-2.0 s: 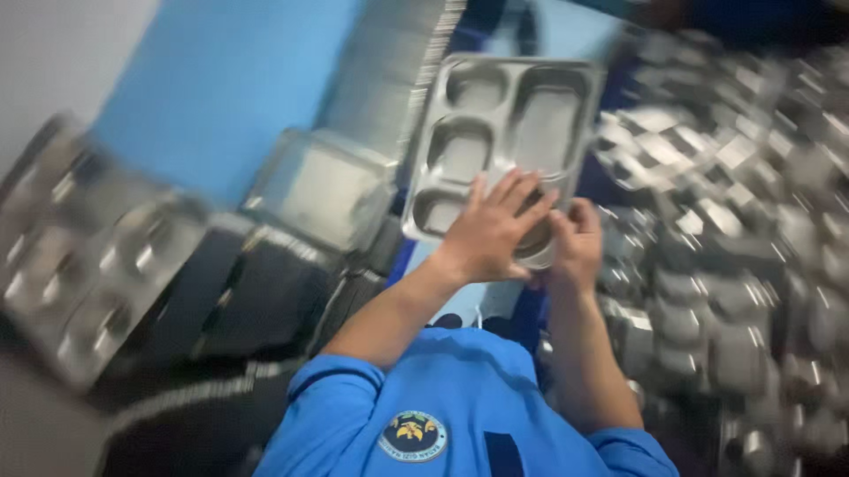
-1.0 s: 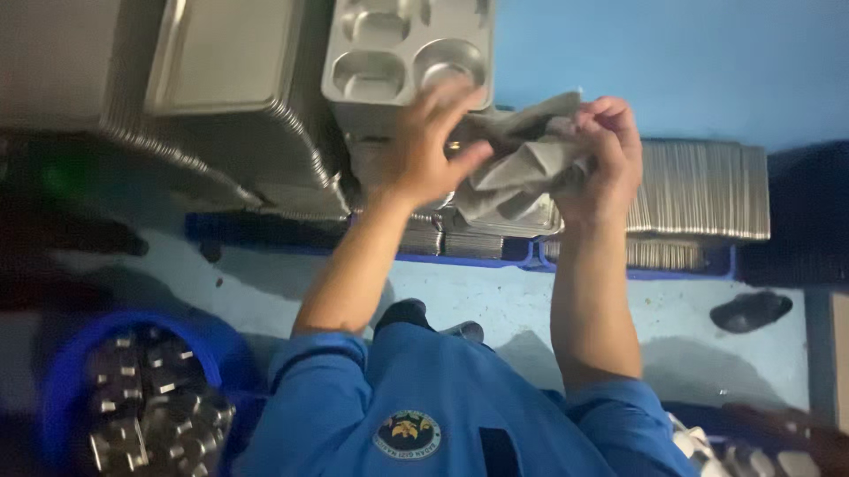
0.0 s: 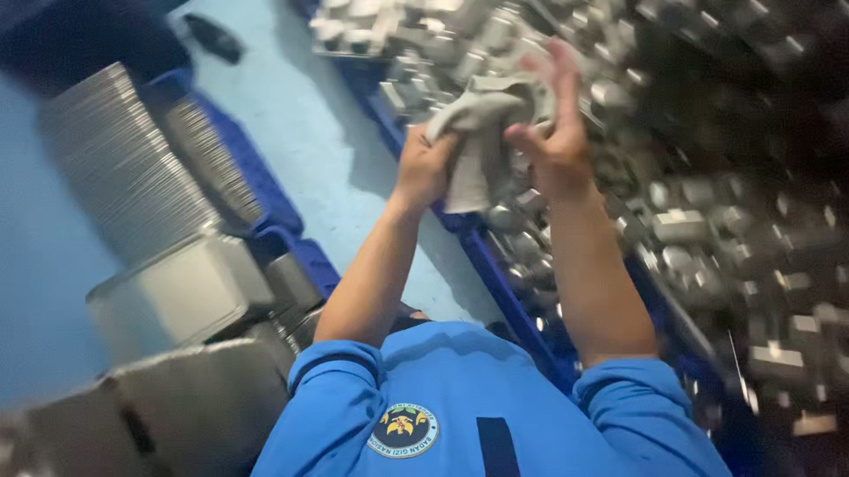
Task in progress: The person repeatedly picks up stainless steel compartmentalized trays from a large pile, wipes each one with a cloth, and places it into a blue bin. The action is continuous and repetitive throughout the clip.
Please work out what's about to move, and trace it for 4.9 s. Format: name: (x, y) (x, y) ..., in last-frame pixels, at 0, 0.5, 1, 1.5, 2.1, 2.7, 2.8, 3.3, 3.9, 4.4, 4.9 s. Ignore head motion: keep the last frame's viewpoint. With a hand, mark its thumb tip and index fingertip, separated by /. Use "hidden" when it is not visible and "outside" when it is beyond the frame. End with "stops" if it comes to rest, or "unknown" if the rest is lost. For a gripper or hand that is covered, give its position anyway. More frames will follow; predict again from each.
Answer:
grey wiping cloth: (480, 135) (679, 276) (717, 338) (647, 316) (620, 302) (584, 302) (602, 304) (580, 292) (626, 335) (785, 385) outside
steel compartment tray: hidden hidden hidden (623, 232) (623, 232) (623, 232) (623, 232) (605, 227) (661, 257) (794, 345) outside
left hand: (461, 137)/(474, 128) (663, 226)/(663, 228) (721, 287)/(716, 288) (622, 234)/(624, 234) (604, 245)/(603, 242) (597, 297)/(581, 293) (585, 318)/(580, 317) (558, 230)/(553, 211) (591, 205)/(602, 235) (704, 320)/(749, 342) (763, 473)/outside
right hand: (514, 132)/(555, 52) (758, 303)/(719, 260) (771, 383)/(762, 365) (701, 367)/(719, 373) (654, 351)/(654, 359) (596, 301)/(590, 306) (610, 304)/(598, 303) (587, 279)/(572, 287) (656, 323)/(629, 330) (792, 402)/(776, 399) outside

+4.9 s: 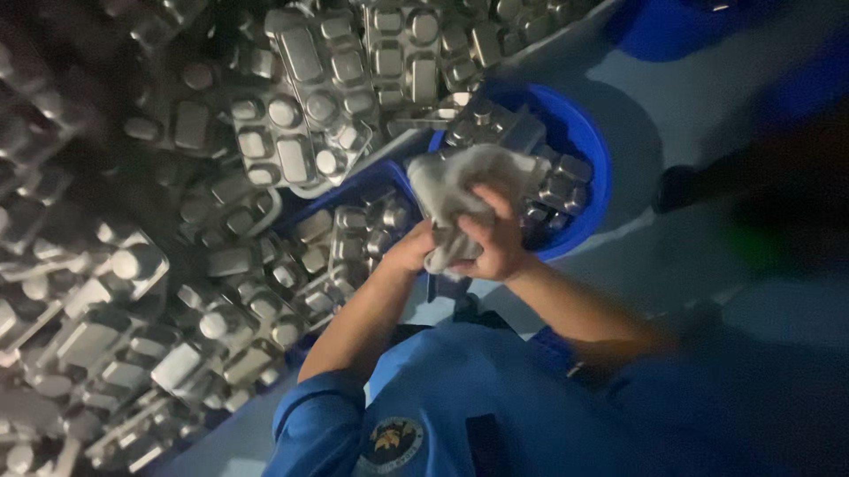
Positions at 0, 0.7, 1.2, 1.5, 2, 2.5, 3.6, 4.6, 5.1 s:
grey wiping cloth: (464, 192) (506, 180) (460, 273) (384, 246) (383, 278) (382, 235) (447, 209) (441, 186) (434, 215)
steel compartment tray: (458, 245) (505, 213) (415, 176) (380, 207) (315, 200) (315, 229) (299, 208) (272, 258) (332, 209)
left hand: (434, 238)/(476, 204) (480, 232)/(493, 178) (459, 283)/(437, 181) (371, 255)/(372, 170) (281, 238)/(305, 192) (266, 291)/(290, 220) (217, 296)/(235, 221) (219, 392)/(234, 245) (384, 341)/(363, 222)
right hand: (437, 265)/(455, 213) (494, 259)/(487, 220) (462, 187)/(439, 177) (383, 262)/(406, 199) (376, 285)/(393, 242) (367, 261)/(361, 198) (474, 190)/(475, 171) (384, 137)/(388, 144) (372, 187)/(365, 142)

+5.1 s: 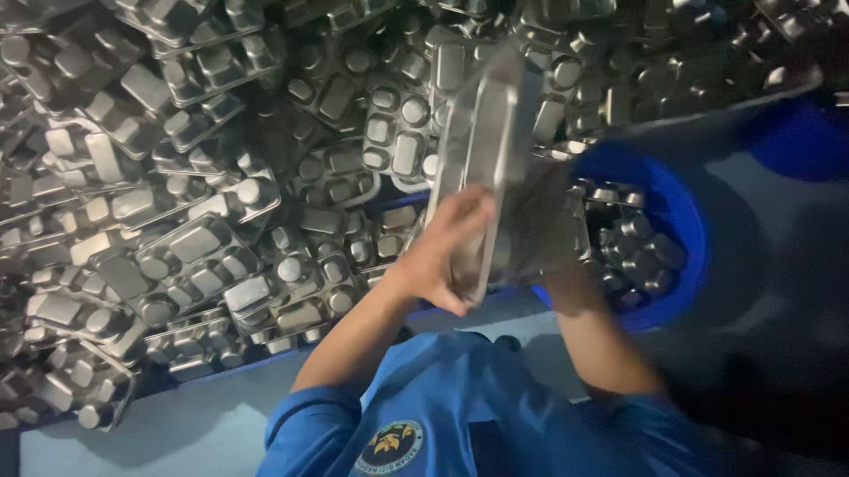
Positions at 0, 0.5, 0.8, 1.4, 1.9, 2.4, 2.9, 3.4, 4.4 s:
grey wiping cloth: (547, 225) (501, 225) (545, 207) (564, 150) (547, 165) (484, 217) (487, 229) (496, 254) (450, 459)
steel compartment tray: (484, 179) (446, 168) (476, 166) (472, 169) (475, 219) (466, 247) (513, 230) (501, 188) (575, 411)
left hand: (464, 320)/(486, 207) (465, 277)/(487, 211) (448, 253)/(426, 203) (417, 234)/(421, 189) (413, 258)/(432, 196) (426, 250)/(437, 213) (478, 254)/(471, 214) (468, 249)/(448, 193) (468, 293)/(524, 297)
right hand: (503, 181)/(507, 143) (492, 210)/(502, 193) (524, 199)/(539, 195) (488, 179)/(544, 140) (517, 177)/(534, 161) (450, 269)/(457, 214) (451, 318)/(457, 249) (481, 320)/(475, 262) (484, 475)/(526, 465)

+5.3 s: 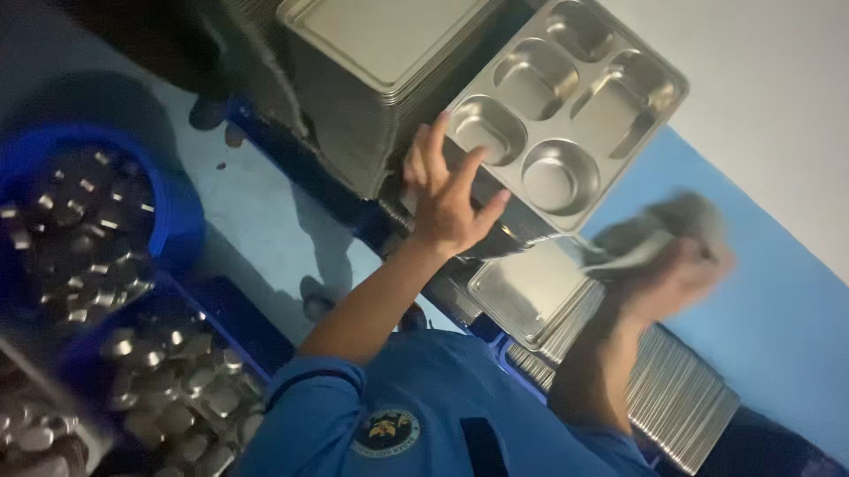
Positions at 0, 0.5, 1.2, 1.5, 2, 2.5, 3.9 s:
grey wiping cloth: (653, 238) (298, 253) (129, 336) (128, 260) (164, 297) (20, 435) outside
steel compartment tray: (564, 113) (510, 173) hidden hidden hidden hidden hidden
steel compartment tray: hidden hidden (159, 359) (159, 359) (157, 346) (44, 446) outside
left hand: (509, 197)/(487, 136) (243, 295)/(266, 249) (137, 323)/(133, 313) (108, 311)/(116, 309) (151, 322)/(159, 321) (11, 439)/(12, 470) outside
right hand: (687, 230)/(712, 223) (351, 228)/(336, 247) (135, 304)/(141, 327) (119, 248)/(123, 257) (139, 293)/(155, 298) (47, 429)/(23, 439) outside

